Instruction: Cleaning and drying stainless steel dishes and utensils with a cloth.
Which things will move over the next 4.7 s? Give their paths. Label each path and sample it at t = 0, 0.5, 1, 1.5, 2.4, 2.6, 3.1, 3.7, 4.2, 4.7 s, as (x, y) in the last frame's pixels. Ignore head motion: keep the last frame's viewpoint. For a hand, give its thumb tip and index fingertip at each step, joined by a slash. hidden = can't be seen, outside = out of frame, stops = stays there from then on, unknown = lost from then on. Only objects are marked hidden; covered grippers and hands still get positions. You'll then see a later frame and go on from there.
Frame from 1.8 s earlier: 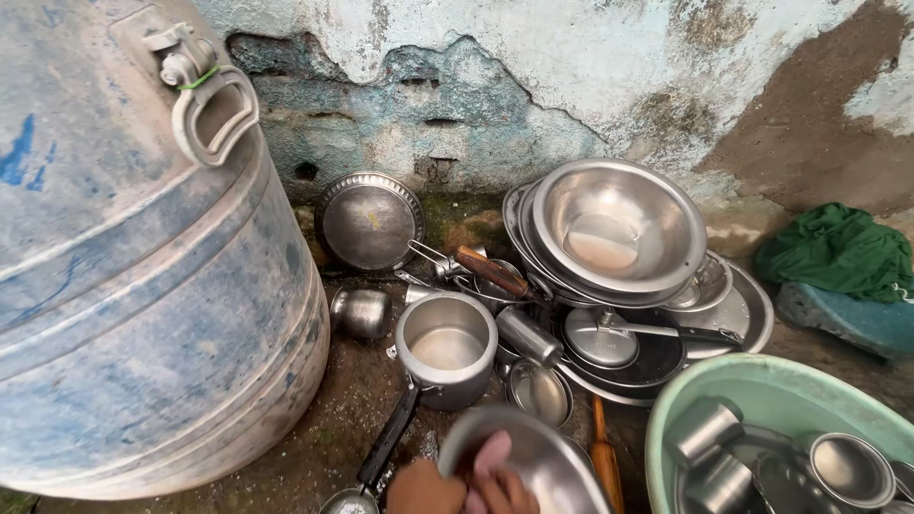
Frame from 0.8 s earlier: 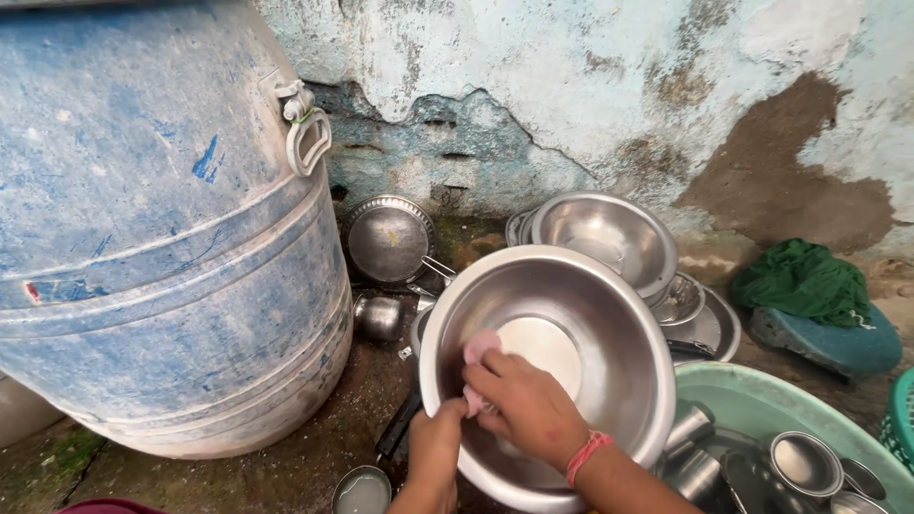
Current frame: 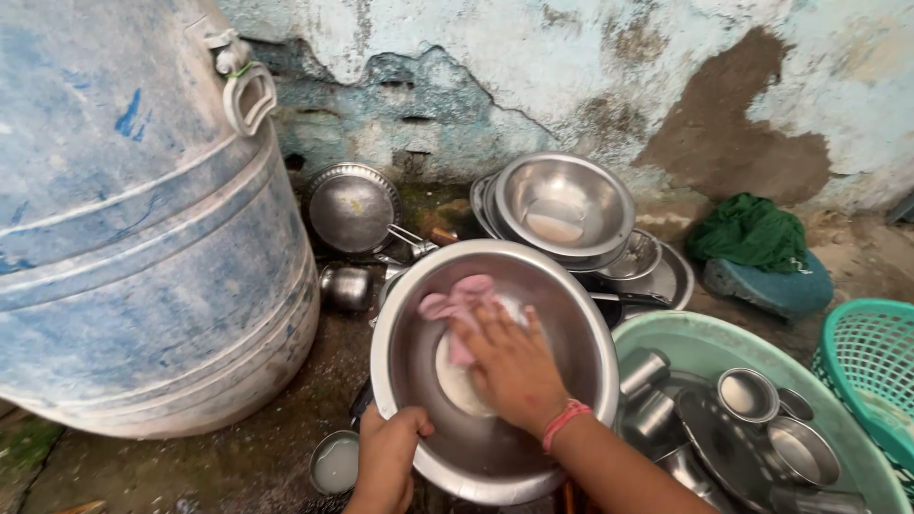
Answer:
large steel mixing bowl: (494, 371) (499, 370) (490, 364) (495, 314) (470, 382) (476, 389) (477, 391) (502, 332) (467, 363) (463, 337)
pink cloth with blue flower print: (463, 307) (420, 343) (451, 394) (500, 305) (452, 457) (465, 426) (503, 296) (578, 275) (429, 329) (551, 367)
left hand: (426, 423)/(427, 400) (421, 421)/(424, 404) (421, 410)/(425, 390) (431, 394)/(429, 371) (409, 421)/(406, 396) (414, 403)/(417, 407) (443, 350)/(437, 380) (422, 312)/(436, 371) (374, 343)/(428, 341) (395, 329)/(441, 329)
right hand: (471, 384)/(448, 334) (445, 400)/(427, 337) (490, 445)/(461, 390) (509, 369)/(504, 300) (451, 488)/(446, 442) (489, 469)/(468, 424) (508, 332)/(504, 301) (557, 280)/(549, 263) (448, 360)/(464, 312) (538, 349)/(532, 346)

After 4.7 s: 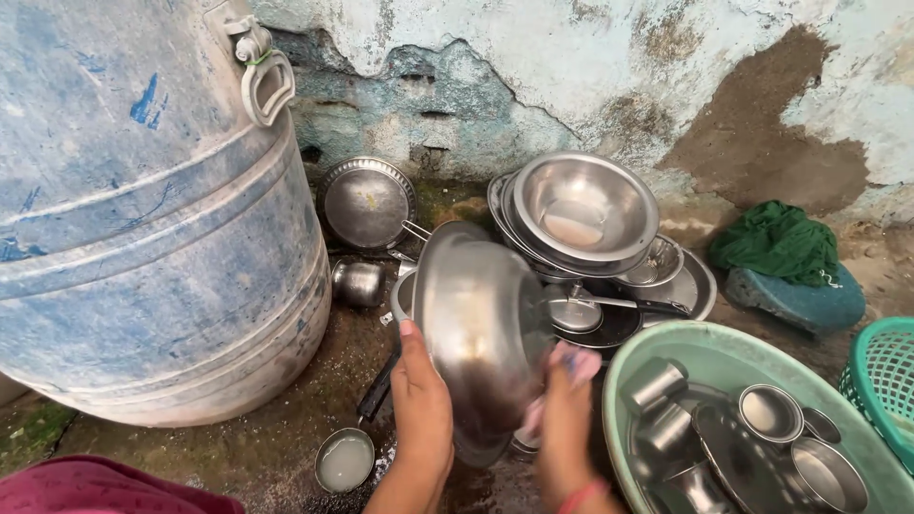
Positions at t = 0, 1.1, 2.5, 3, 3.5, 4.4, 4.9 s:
large steel mixing bowl: (480, 340) (505, 358) (559, 346) (734, 393) (701, 474) outside (710, 471)
pink cloth with blue flower print: (568, 374) (581, 260) (710, 278) (890, 341) (752, 397) outside (683, 358)
left hand: (410, 328)/(457, 330) (447, 265)/(433, 284) (505, 248)/(506, 247) (635, 293)/(619, 302) (732, 350)/(671, 365) (613, 440)/(592, 421) (533, 309)/(514, 280)
right hand: (556, 355)/(549, 352) (545, 261)/(549, 247) (668, 281)/(671, 260) (844, 347)/(851, 325) (753, 411)/(754, 388) outside/(656, 502) (670, 375)/(669, 353)

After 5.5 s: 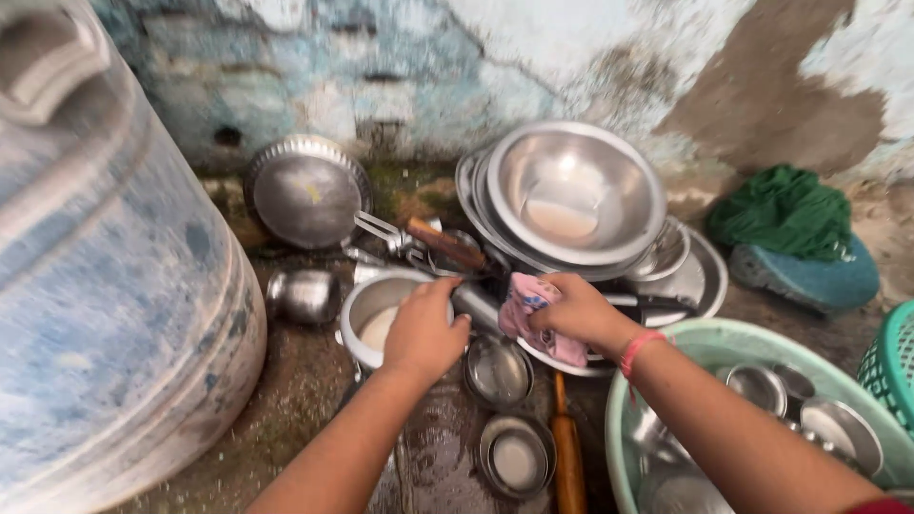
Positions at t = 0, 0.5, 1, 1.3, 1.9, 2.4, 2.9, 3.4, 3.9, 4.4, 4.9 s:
pink cloth with blue flower print: (537, 314) (529, 384) (552, 380) (553, 379) (551, 439) (558, 474) (588, 385) (525, 373) (547, 346) (516, 378) (501, 337)
small steel bowl: (516, 458) (516, 458) (507, 429) (494, 449) (515, 449) (518, 502) (532, 368) (507, 379) (528, 356) (528, 330) (504, 320)
small steel bowl: hidden hidden hidden (490, 450) (502, 457) outside (409, 449) stops
left hand: (463, 315)/(448, 273) (492, 415)/(484, 389) (500, 463)/(493, 460) (495, 460)/(483, 458) (474, 387)/(505, 417) (479, 448)/(501, 448) (438, 453)/(443, 447) (457, 351)/(491, 346) (489, 288)/(552, 321) (506, 273)/(560, 305) (468, 274)/(525, 290)
right hand: (534, 323)/(524, 306) (527, 401)/(519, 377) (550, 387)/(552, 361) (551, 387)/(551, 365) (529, 430)/(514, 410) (529, 471)/(526, 444) (567, 358)/(552, 351) (508, 383)/(510, 358) (566, 379)/(553, 320) (555, 425)/(539, 356) (529, 398)/(529, 343)

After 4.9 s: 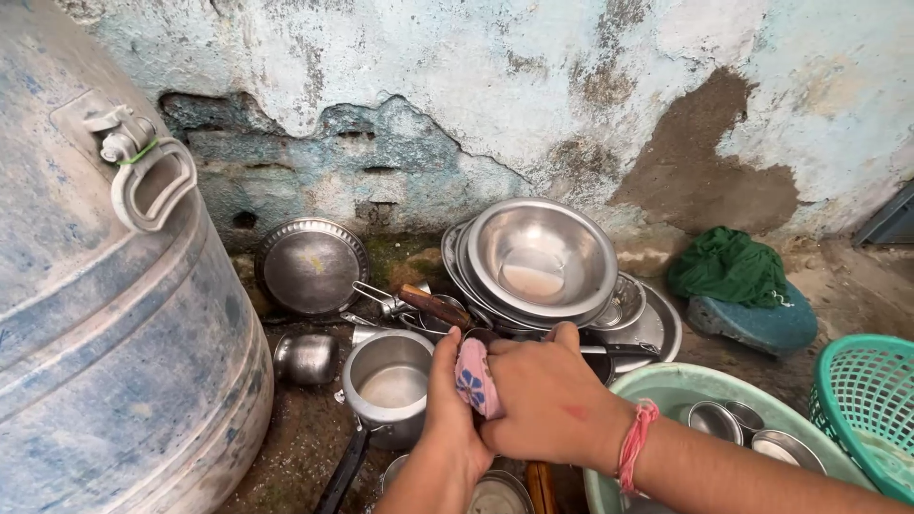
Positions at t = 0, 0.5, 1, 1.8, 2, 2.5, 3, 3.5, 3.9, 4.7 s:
pink cloth with blue flower print: (476, 377) (477, 367) (478, 362) (493, 356) (476, 370) (583, 284) (571, 340) (542, 356) (629, 360) (674, 397)
small steel bowl: (478, 364) (470, 370) (475, 362) (477, 383) (491, 371) (531, 338) (518, 332) (550, 356) (573, 375) hidden
left hand: (450, 329)/(496, 340) (447, 322)/(501, 335) (448, 320)/(505, 331) (457, 323)/(510, 339) (451, 328)/(509, 339) (489, 316)/(509, 318) (521, 364)/(515, 336) (520, 374)/(523, 353) (529, 370)/(540, 375) (618, 422)/(609, 416)
right hand: (499, 425)/(498, 381) (489, 425)/(486, 386) (491, 421)/(479, 368) (500, 419)/(487, 405) (491, 430)/(480, 396) (542, 316)/(529, 283) (536, 350)/(553, 312) (524, 383)/(540, 342) (600, 365)/(596, 348) (652, 395)/(672, 389)

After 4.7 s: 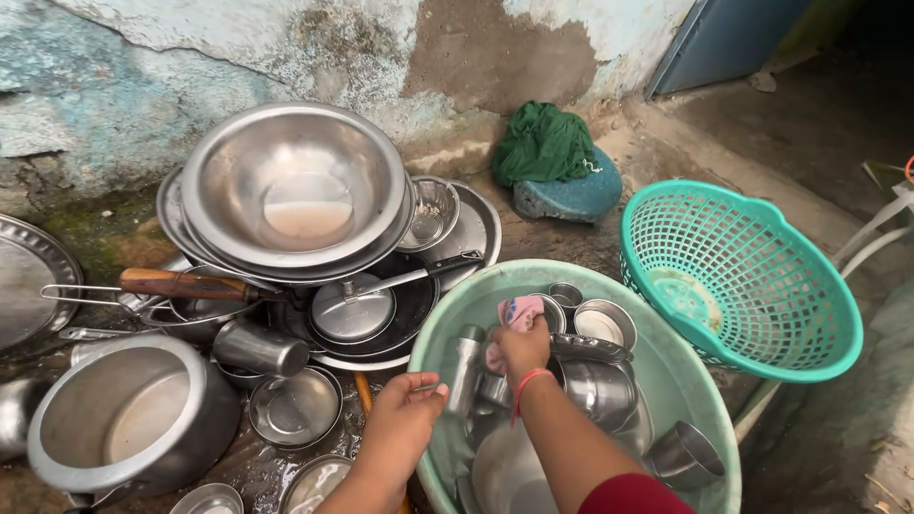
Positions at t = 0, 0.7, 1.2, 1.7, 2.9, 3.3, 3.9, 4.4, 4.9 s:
pink cloth with blue flower print: (516, 321) (288, 385) (192, 495) (234, 426) outside (14, 486) outside (191, 278) outside
small steel bowl: (207, 504) (207, 504) (207, 504) outside outside outside (67, 441) (9, 343) (16, 418)
left hand: (442, 389)/(437, 380) (228, 458)/(207, 428) unknown
right hand: (492, 327)/(513, 311) (273, 367)/(274, 365) outside/(202, 495) (217, 445)/(237, 421) outside outside outside (151, 246)/(174, 261) outside

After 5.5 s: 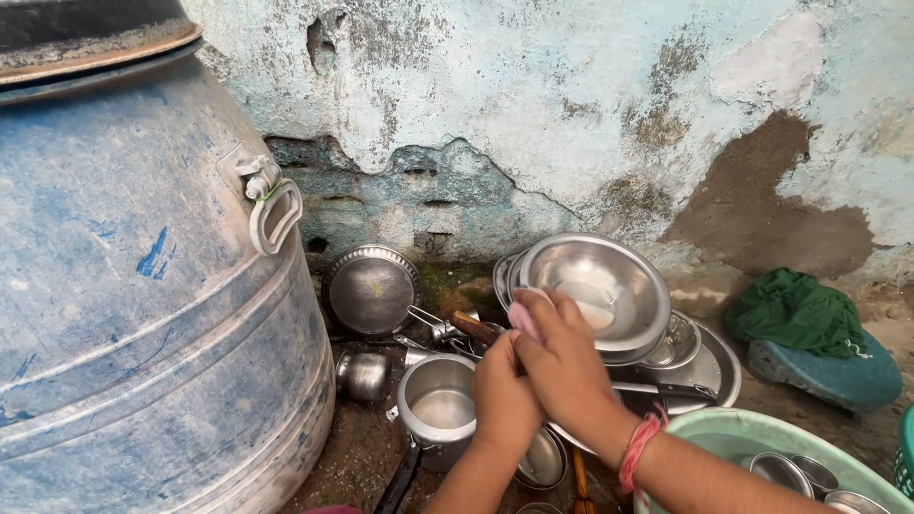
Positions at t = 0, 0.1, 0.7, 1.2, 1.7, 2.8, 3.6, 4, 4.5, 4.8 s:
pink cloth with blue flower print: (524, 317) (532, 307) (584, 326) (517, 374) (634, 349) (693, 498) (612, 386) (455, 354) (437, 341) (430, 339)
small steel bowl: (539, 336) (539, 335) (534, 330) (501, 371) (587, 328) (671, 484) (679, 507) hidden hidden hidden
left hand: (537, 349)/(534, 350) (550, 357)/(552, 347) (504, 327)/(517, 312) (495, 316)/(520, 341) (537, 322)/(550, 341) (635, 448)/(621, 437) (510, 391)/(491, 374) (413, 361)/(390, 354) (393, 344)/(372, 339) (390, 356)/(364, 352)
right hand: (526, 323)/(541, 274) (531, 310)/(530, 280) (554, 305)/(546, 302) (526, 419)/(503, 350) (597, 386)/(604, 372) (675, 485)/(684, 489) (590, 388)/(588, 386) (449, 343)/(445, 344) (435, 337)/(428, 333) (428, 338)/(419, 333)

